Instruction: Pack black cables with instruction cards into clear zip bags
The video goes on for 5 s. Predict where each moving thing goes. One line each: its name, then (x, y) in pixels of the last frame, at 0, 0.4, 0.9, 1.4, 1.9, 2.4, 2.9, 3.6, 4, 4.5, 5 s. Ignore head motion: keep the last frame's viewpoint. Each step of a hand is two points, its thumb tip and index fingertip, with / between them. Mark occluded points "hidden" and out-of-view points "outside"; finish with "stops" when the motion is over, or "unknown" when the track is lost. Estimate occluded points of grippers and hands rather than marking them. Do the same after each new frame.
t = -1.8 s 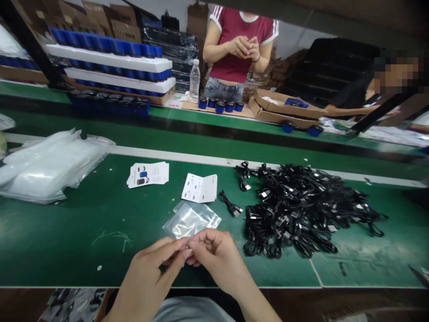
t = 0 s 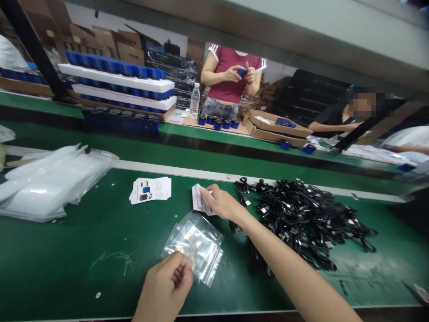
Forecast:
clear zip bag: (196, 254) (189, 252) (170, 229) (173, 225) (183, 233) (175, 234) (174, 238) (177, 254) (176, 245) (176, 248) (180, 243)
folded white instruction card: (204, 199) (205, 200) (196, 248) (187, 272) (199, 272) (201, 270) (202, 266) (172, 252) (172, 243) (171, 243) (177, 240)
bundled black USB cable: (235, 224) (235, 224) (235, 224) (235, 224) (235, 224) (235, 224) (235, 224) (235, 224) (230, 220) (202, 254) (210, 270)
left hand: (189, 263)/(183, 283) (188, 263)/(184, 283) (172, 236)/(173, 246) (163, 237)/(164, 249) (181, 251)/(182, 256) (186, 258)/(188, 267) (192, 264)/(194, 272) (196, 264)/(196, 275) (193, 248)/(192, 261) (185, 250)/(189, 258) (189, 265)/(195, 267)
right hand: (201, 188)/(205, 193) (197, 196)/(205, 204) (205, 236)/(209, 249) (176, 280)/(178, 267) (200, 272)/(194, 282) (199, 276)/(200, 290) (202, 273)/(205, 294) (200, 255)/(196, 256) (231, 225)/(228, 228) (209, 253)/(194, 250) (217, 285)/(195, 269)

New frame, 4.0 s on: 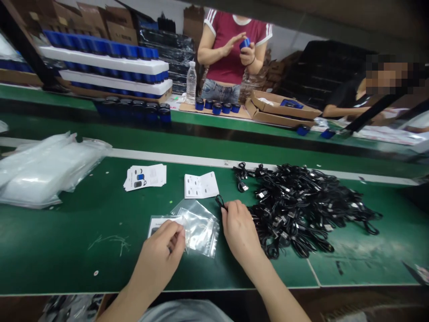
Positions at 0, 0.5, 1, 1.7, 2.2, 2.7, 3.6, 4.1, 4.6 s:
clear zip bag: (167, 229) (166, 231) (169, 227) (178, 229) (188, 243) (183, 256) (193, 233) (184, 255) (189, 255)
folded white instruction card: (163, 227) (161, 227) (167, 224) (176, 225) (182, 243) (178, 262) (186, 235) hidden hidden
bundled black USB cable: (223, 205) (190, 237) (194, 252) (187, 235) (189, 243) (182, 257) (191, 234) (184, 255) (189, 256)
left hand: (184, 231)/(183, 243) (175, 234)/(180, 241) (178, 247)/(184, 249) (185, 251)/(193, 253) (192, 255)/(195, 226) (192, 241)/(192, 239) (169, 250)/(180, 226) (171, 252)/(174, 260) (167, 251)/(171, 261)
right hand: (224, 210)/(221, 212) (198, 236)/(184, 233) (204, 266)/(180, 251) (198, 241)/(196, 252) (197, 247)/(210, 248) (198, 235)/(198, 241) (229, 221)/(231, 234) (199, 253)/(200, 263) (208, 247)/(206, 258)

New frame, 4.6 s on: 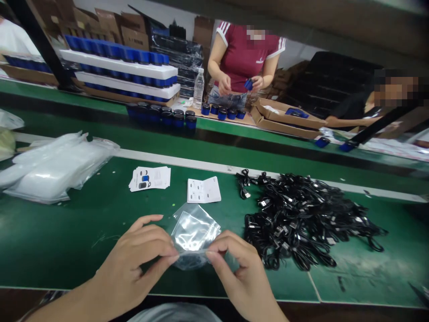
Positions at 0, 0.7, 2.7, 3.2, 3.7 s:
clear zip bag: (192, 259) (187, 269) outside outside (104, 298)
bundled black USB cable: (192, 260) (186, 270) outside outside (104, 300)
left hand: (170, 254)/(173, 264) (184, 238)/(188, 248) outside outside outside
right hand: (210, 253)/(208, 264) (193, 252)/(185, 251) unknown

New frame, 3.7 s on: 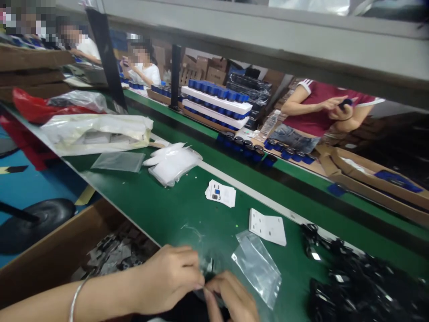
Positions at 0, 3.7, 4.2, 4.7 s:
clear zip bag: (209, 273) (253, 301) hidden hidden
left hand: (196, 277)/(198, 287) outside unknown
right hand: (212, 285)/(206, 297) (252, 298)/(241, 287) (267, 303)/(257, 297) (281, 255)/(272, 236)

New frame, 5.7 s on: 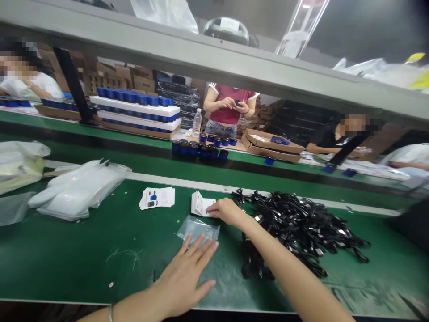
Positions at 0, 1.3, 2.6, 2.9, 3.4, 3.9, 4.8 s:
clear zip bag: (198, 232) (196, 255) (183, 255) (186, 253) (181, 231) (179, 220) (192, 251)
folded white instruction card: (204, 206) (221, 219) (221, 219) (220, 219) (198, 246) (196, 257) (204, 259)
left hand: (211, 281)/(220, 245) (202, 271)/(210, 264) (199, 262)/(196, 276) (195, 255)/(191, 269) (185, 233)/(185, 241) (179, 231)/(177, 240) (199, 269)/(199, 271)
right hand: (209, 216)/(208, 211) (213, 257)/(213, 265) (211, 260)/(206, 269) (214, 234)/(222, 220) (217, 259)/(211, 263) (196, 267)/(198, 256) (213, 285)/(200, 284)

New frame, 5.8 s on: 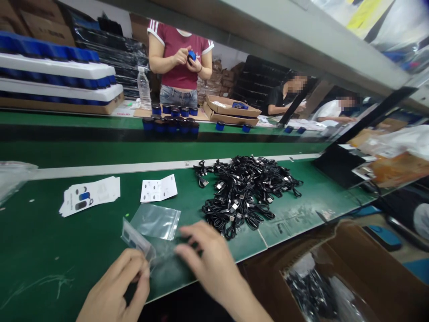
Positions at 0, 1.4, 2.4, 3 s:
clear zip bag: hidden (132, 242) (149, 289) (152, 285)
folded white instruction card: hidden (129, 240) (143, 292) (151, 289)
bundled black USB cable: hidden (153, 257) (152, 287) (152, 288)
right hand: (181, 243)/(178, 234) (163, 276)/(148, 244) (154, 277)/(163, 274) (170, 256)/(174, 268)

